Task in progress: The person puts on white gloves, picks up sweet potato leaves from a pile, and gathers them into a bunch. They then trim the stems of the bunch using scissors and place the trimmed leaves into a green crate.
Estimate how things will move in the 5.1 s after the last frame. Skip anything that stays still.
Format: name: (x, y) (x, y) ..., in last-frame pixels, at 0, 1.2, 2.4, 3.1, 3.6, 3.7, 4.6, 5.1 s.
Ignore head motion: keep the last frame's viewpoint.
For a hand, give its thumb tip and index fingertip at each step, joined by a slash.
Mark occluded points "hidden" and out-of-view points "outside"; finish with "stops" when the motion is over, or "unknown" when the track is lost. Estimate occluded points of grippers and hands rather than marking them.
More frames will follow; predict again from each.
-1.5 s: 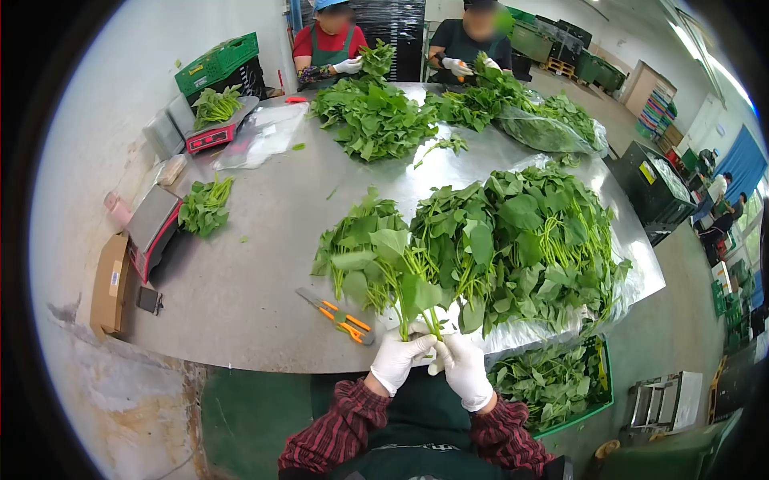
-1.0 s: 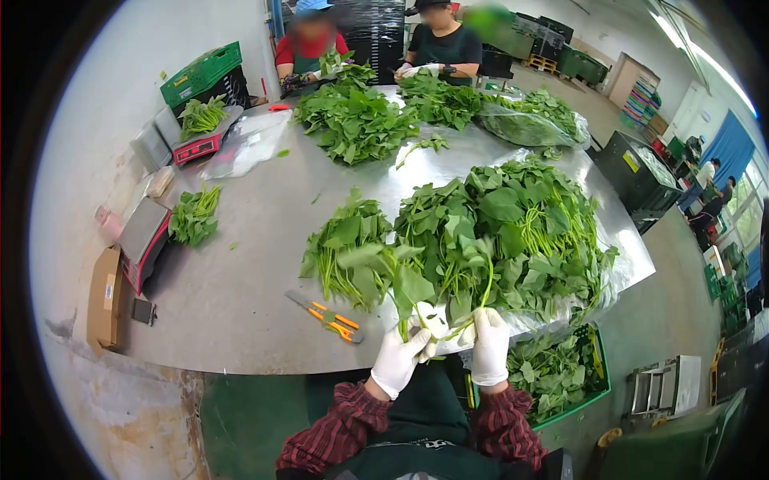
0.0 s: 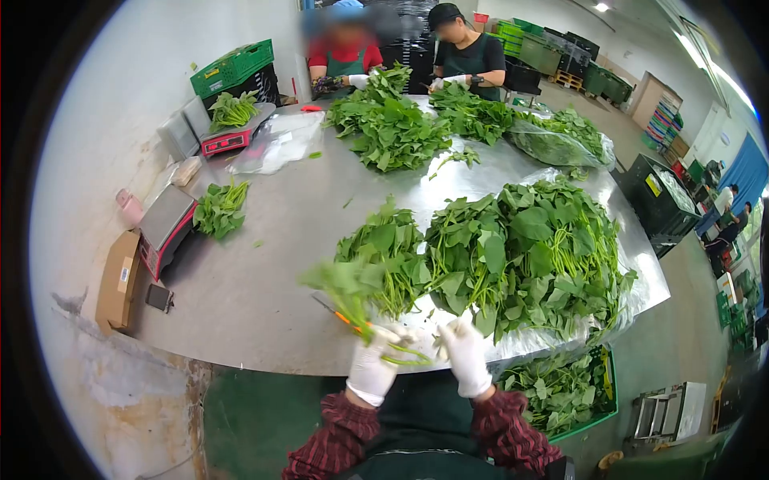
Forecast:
bunch of sweet potato leaves: (351, 298) (396, 272) (382, 285) (417, 286) (399, 271) (412, 272) (435, 277) (426, 271)
left hand: (379, 333)/(393, 340) (419, 318)/(423, 320) (421, 336)/(420, 339) (444, 348)/(440, 348) (438, 331)/(427, 334) (446, 337)/(435, 338) (445, 339)/(439, 341) (430, 324)/(442, 324)
right hand: (434, 331)/(440, 339) (432, 344)/(440, 346) (560, 333)/(560, 338) (451, 326)/(456, 330) (558, 313)/(546, 320) (530, 321)/(523, 323) (484, 310)/(486, 311) (439, 329)/(438, 332)

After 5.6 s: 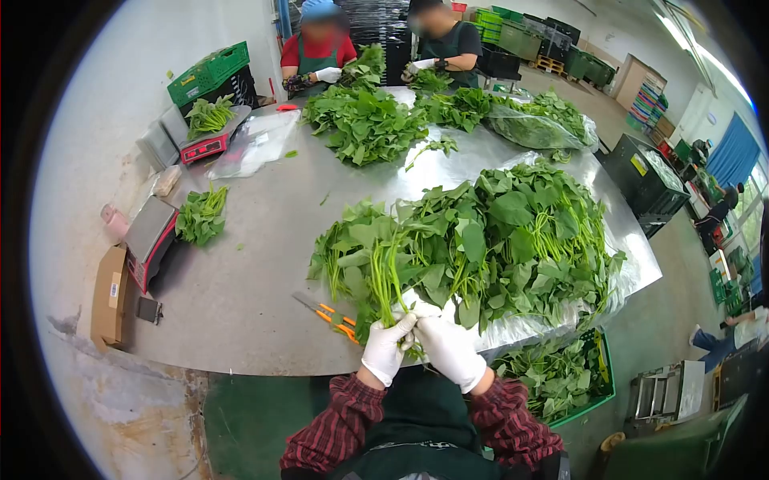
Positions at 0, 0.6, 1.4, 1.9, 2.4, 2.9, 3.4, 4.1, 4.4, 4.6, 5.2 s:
bunch of sweet potato leaves: (382, 270) (375, 267) (292, 264) (296, 276) (298, 296) (238, 297) (345, 271) (352, 269) (343, 277) (341, 276) (317, 274)
left hand: (408, 314)/(415, 314) (393, 312)/(404, 315) (308, 296)/(323, 299) (311, 304)/(331, 314) (323, 312)/(334, 315) (267, 308)/(275, 303) (377, 304)/(384, 295) (400, 315)/(396, 314) (392, 317)/(393, 319) (380, 314)/(392, 320) (349, 323)/(371, 334)
right hand: (420, 332)/(426, 330) (418, 323)/(418, 326) (416, 327)/(422, 323) (387, 340)/(384, 328) (348, 303)/(357, 303) (361, 265)/(361, 278) (401, 329)/(401, 338) (408, 341)/(411, 340) (402, 336)/(402, 346) (441, 318)/(435, 329) (580, 318)/(563, 319)

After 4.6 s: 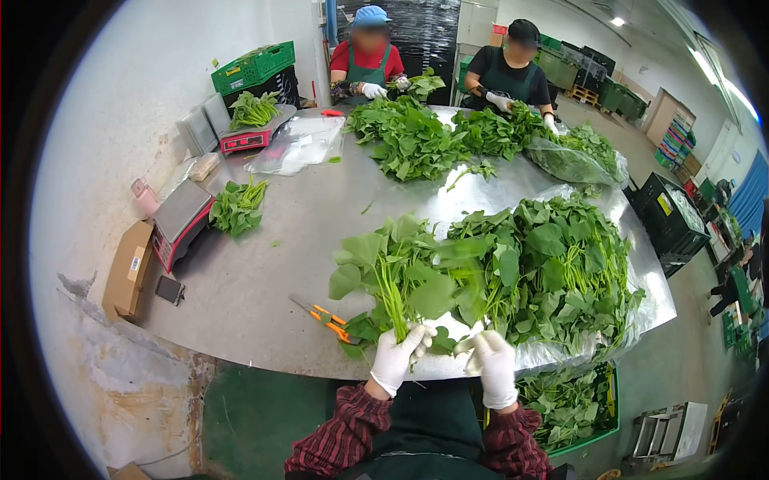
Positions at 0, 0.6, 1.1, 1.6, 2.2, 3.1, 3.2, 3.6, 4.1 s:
bunch of sweet potato leaves: (387, 286) (366, 281) (303, 290) (313, 288) (321, 289) (361, 263) (395, 253) (444, 272) (414, 280)
left hand: (420, 326)/(430, 333) (392, 331)/(410, 344) (340, 327)/(360, 334) (351, 323)/(369, 332) (359, 323)/(375, 330) (421, 312)/(424, 306) (449, 311)/(447, 301) (471, 318)/(476, 319) (442, 312)/(452, 317)
right hand: (478, 335)/(469, 345) (599, 348)/(583, 348) (404, 295)/(413, 301) (454, 268)/(454, 280) (530, 333)/(523, 334) (463, 291)/(473, 301) (457, 312)/(466, 318) (471, 334)/(482, 336) (573, 328)/(579, 327)

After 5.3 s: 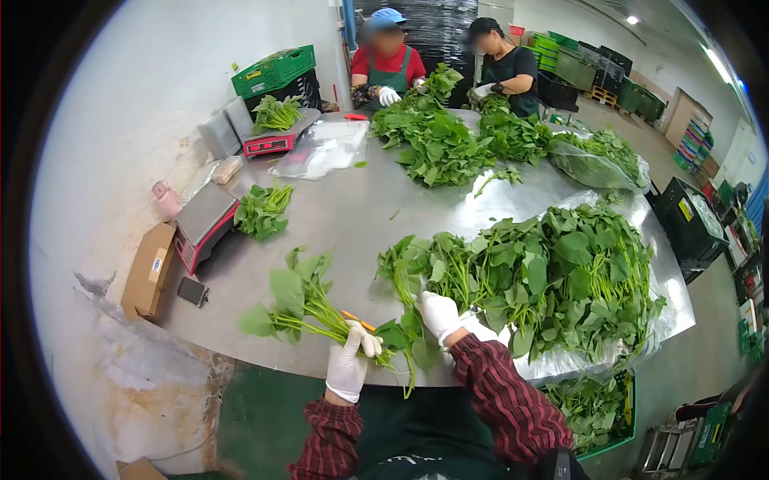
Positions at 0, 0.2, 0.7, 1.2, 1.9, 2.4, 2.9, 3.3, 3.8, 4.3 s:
bunch of sweet potato leaves: (308, 310) (306, 308) (435, 282) (445, 287) (438, 293) (393, 287) (334, 314) (332, 304) (352, 310) (379, 307)
small clump of loose leafy sprigs: (406, 341) (406, 341) (406, 341) (406, 341) (406, 341) (413, 337) (418, 334) (565, 363) hidden hidden
left hand: (355, 328)/(362, 332) (354, 324)/(358, 325) (467, 316)/(469, 311) (478, 335)/(476, 329) (463, 329)/(467, 328) (426, 317)/(436, 321) (371, 336)/(378, 336) (363, 323)/(366, 320) (387, 341)/(393, 338) (410, 341)/(415, 339)
right hand: (419, 303)/(424, 303) (434, 291)/(435, 295) (483, 339)/(480, 340) (529, 328)/(525, 324) (536, 320)/(532, 325) (544, 348)/(561, 333) (411, 358)/(436, 344) (560, 394)/(572, 392) (442, 307)/(473, 304) (511, 318)/(509, 316)

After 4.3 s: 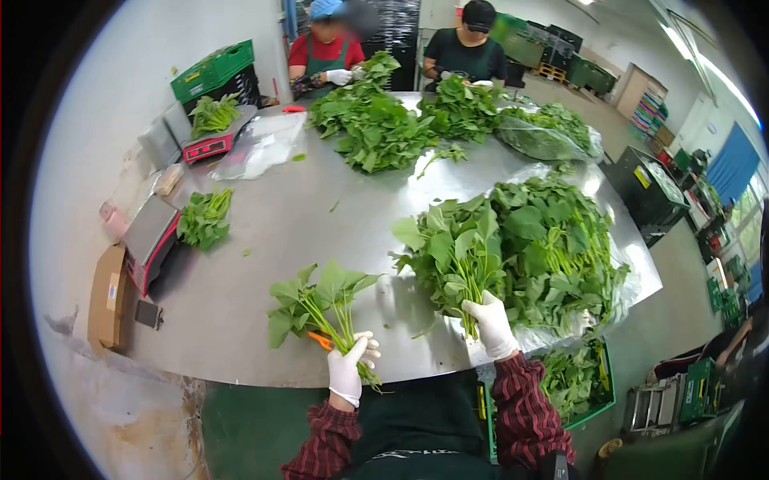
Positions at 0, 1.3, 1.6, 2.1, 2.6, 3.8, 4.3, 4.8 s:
bunch of sweet potato leaves: (324, 307) (345, 270) (439, 231) (485, 283) (459, 299) (390, 288) (402, 293) (458, 276)
left hand: (362, 339)/(367, 336) (391, 298)/(394, 295) (474, 280)/(477, 275) (505, 323)/(508, 322) (487, 322)/(495, 322) (407, 313)/(422, 309) (446, 315)/(446, 307) (502, 318)/(498, 310)
right hand: (466, 303)/(464, 300) (460, 269)/(465, 271) (490, 289)/(502, 290) (517, 346)/(522, 347) (569, 356)/(575, 348) (549, 278)/(550, 282) (525, 295)/(533, 297) (514, 335)/(514, 331)

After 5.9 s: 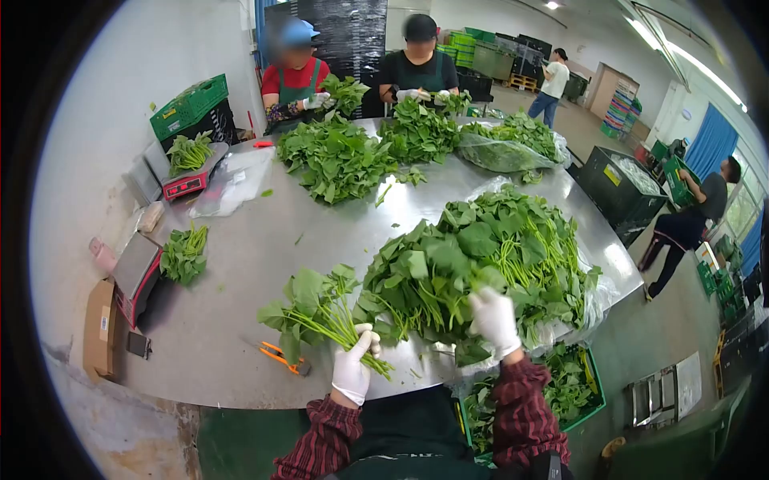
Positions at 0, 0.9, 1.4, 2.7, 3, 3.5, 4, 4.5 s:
bunch of sweet potato leaves: (318, 314) (343, 317) (388, 306) (343, 314) (358, 310) (355, 320) (380, 314) (364, 314)
left hand: (367, 334)/(370, 328) (387, 341)/(388, 336) (422, 350)/(423, 345) (376, 334)/(385, 337) (378, 336)/(391, 337) (401, 341)/(407, 337) (436, 343)/(436, 340) (405, 339)/(414, 333)
right hand: (469, 300)/(477, 306) (478, 330)/(487, 335) (448, 365)/(451, 367) (516, 321)/(518, 325) (484, 287)/(488, 289) (470, 315)/(472, 327) (459, 345)/(460, 353) (536, 347)/(537, 349)

